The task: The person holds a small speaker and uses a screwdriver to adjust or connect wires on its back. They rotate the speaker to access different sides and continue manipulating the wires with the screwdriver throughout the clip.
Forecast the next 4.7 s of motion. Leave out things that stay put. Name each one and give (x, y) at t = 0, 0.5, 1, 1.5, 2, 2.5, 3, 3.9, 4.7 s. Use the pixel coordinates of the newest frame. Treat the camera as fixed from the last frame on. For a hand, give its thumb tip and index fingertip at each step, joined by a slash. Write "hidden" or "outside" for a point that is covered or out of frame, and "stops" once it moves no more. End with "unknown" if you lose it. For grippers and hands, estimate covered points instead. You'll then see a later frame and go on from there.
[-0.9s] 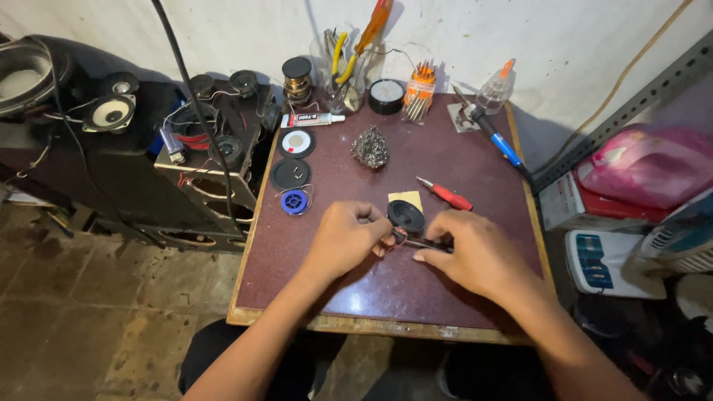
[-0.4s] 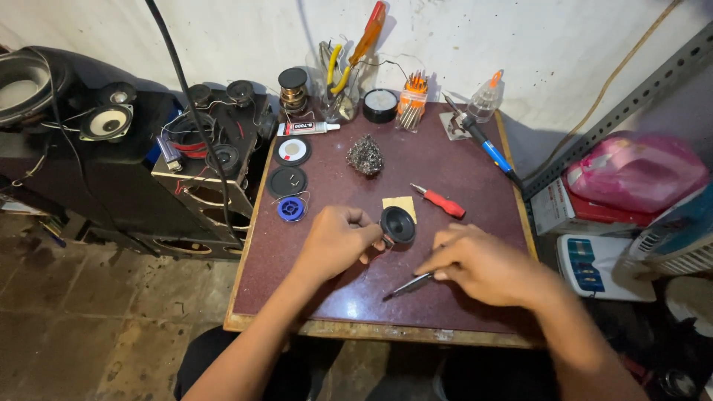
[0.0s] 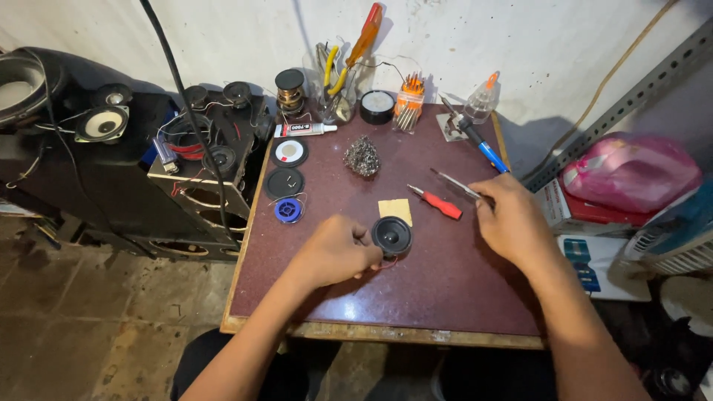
small black speaker with red wire: (391, 236) (391, 240) (390, 237) (388, 236) (391, 238) (391, 238) (420, 221) (392, 214) (403, 224)
red-handled small screwdriver: (437, 203) (422, 191) (432, 54) (416, 76) stops
left hand: (378, 259)/(373, 266) (374, 259)/(370, 269) (368, 259)/(366, 267) (368, 258)/(365, 267) (366, 265)/(364, 260) (369, 260)/(375, 257) (381, 220)/(392, 219) (401, 231)/(394, 188) (396, 215)/(410, 207)
right hand: (477, 204)/(469, 191) (424, 201)/(426, 193) (437, 38)/(450, 35) (414, 68)/(426, 61) (414, 113)/(408, 108) (394, 261)/(376, 221) (429, 252)/(425, 189) (422, 236)/(423, 219) (445, 226)/(440, 225)

